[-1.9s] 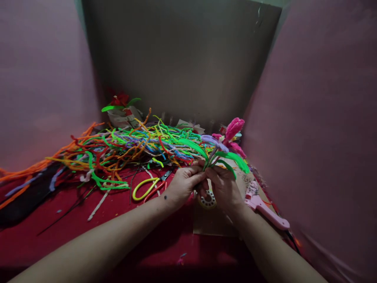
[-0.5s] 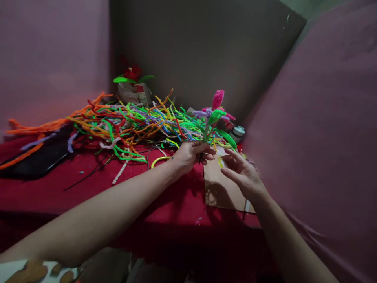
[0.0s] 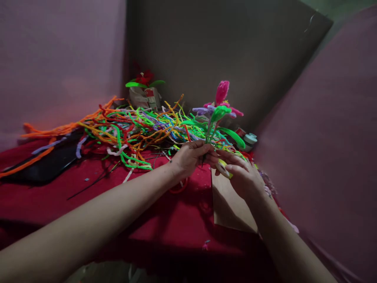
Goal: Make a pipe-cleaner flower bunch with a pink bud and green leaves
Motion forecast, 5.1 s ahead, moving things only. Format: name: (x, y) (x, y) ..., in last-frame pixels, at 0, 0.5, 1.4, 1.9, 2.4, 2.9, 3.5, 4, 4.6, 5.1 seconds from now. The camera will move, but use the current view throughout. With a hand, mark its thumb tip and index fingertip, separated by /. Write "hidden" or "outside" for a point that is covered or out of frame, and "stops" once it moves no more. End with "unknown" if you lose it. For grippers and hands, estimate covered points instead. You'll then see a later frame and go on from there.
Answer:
pipe-cleaner flower bunch with pink petals and green leaves: (216, 116) (233, 127) (226, 137) (231, 146) (234, 143) (241, 144) (246, 143) (245, 149) (241, 141) (239, 141)
left hand: (214, 147)/(215, 151) (212, 148)/(210, 154) (218, 160)/(218, 166) (219, 169)/(219, 175) (222, 168)/(220, 176) (223, 161)/(221, 170) (227, 170)/(225, 174) (218, 167)/(221, 165) (221, 163)/(220, 166) (225, 168)/(219, 171)
right hand: (224, 167)/(217, 152) (214, 166)/(210, 169) (222, 161)/(220, 168) (219, 163)/(219, 172) (219, 161)/(216, 170) (220, 163)/(219, 174) (224, 162)/(219, 160) (222, 162)/(218, 168) (220, 162)/(219, 163) unknown

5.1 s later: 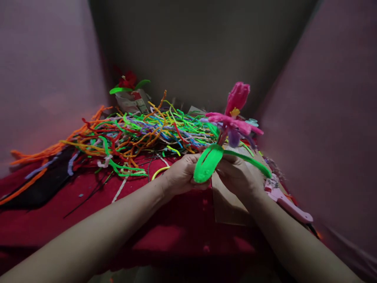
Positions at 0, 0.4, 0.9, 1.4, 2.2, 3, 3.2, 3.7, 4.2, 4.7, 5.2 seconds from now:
pipe-cleaner flower bunch with pink petals and green leaves: (227, 134) (223, 134) (225, 134) (223, 132) (225, 137) (226, 132) (227, 134) (216, 136) (216, 132) (225, 140) (225, 138)
left hand: (214, 166)/(210, 170) (214, 163)/(213, 168) (213, 165)/(210, 173) (211, 162)/(208, 172) (210, 162)/(206, 173) (212, 164)/(211, 176) (214, 161)/(213, 175) (208, 160)/(205, 170) (210, 161)/(210, 170) (207, 164)/(204, 173) (212, 162)/(206, 172)

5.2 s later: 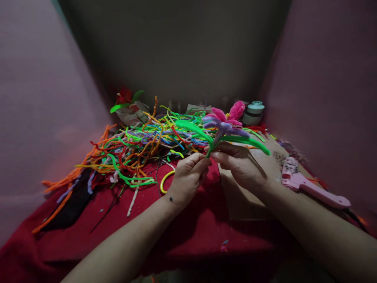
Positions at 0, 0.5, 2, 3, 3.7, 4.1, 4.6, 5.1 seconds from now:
pipe-cleaner flower bunch with pink petals and green leaves: (221, 130) (226, 128) (217, 131) (224, 134) (224, 137) (222, 135) (222, 133) (226, 133)
left hand: (212, 158)/(208, 170) (210, 158)/(214, 172) (214, 158)/(212, 173) (216, 165)/(220, 179) (216, 165)/(216, 172) (214, 162)/(214, 171) stops
right hand: (213, 154)/(207, 156) (212, 153)/(206, 154) (210, 154)/(206, 158) (216, 162)/(209, 161) (214, 157)/(207, 158) (209, 155)/(202, 162) (211, 158)/(211, 168) (212, 156)/(204, 162)

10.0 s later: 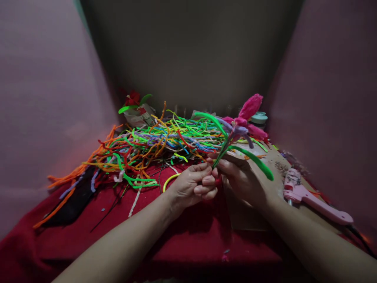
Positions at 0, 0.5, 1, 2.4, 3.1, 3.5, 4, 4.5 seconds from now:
pipe-cleaner flower bunch with pink petals and green leaves: (234, 135) (234, 144) (220, 138) (233, 157) (235, 156) (235, 153) stops
scissors with red and yellow handles: (174, 180) (174, 180) (174, 180) (174, 180) (180, 184) (210, 207) (220, 201) (221, 205)
left hand: (214, 168)/(217, 174) (216, 172)/(220, 166) (220, 172)/(218, 183) (222, 179)/(222, 181) (176, 191)/(179, 183) (214, 229)/(210, 219) (223, 223)/(232, 225) (233, 229)/(223, 207)

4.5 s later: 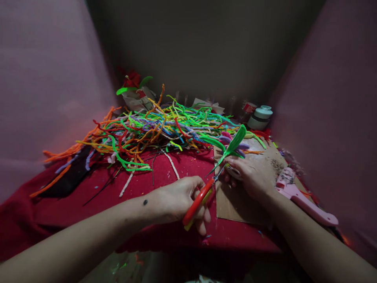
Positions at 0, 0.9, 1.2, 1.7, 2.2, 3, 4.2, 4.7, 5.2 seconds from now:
pipe-cleaner flower bunch with pink petals and green leaves: (232, 145) (228, 150) (225, 152) stops
small yellow tape roll: (234, 171) (236, 172) (235, 173) (231, 182) (234, 189) (236, 193) (236, 189) (236, 190) (232, 189)
scissors with red and yellow handles: (204, 196) (199, 190) (174, 186) (169, 173) stops
left hand: (213, 219)/(209, 198) (201, 209)/(197, 200) (171, 192)/(166, 191) (201, 173)/(203, 174) (224, 181)/(231, 186) (235, 191)/(225, 196) (233, 191)/(237, 193) (232, 194)/(235, 197) (236, 185)/(233, 194)
right hand: (228, 162)/(226, 173) (230, 165)/(224, 171) (230, 166)/(221, 171) (228, 169)/(214, 173) (229, 172)/(211, 163) (225, 175)/(208, 164) (232, 168)/(209, 160) (229, 170)/(210, 160) unknown

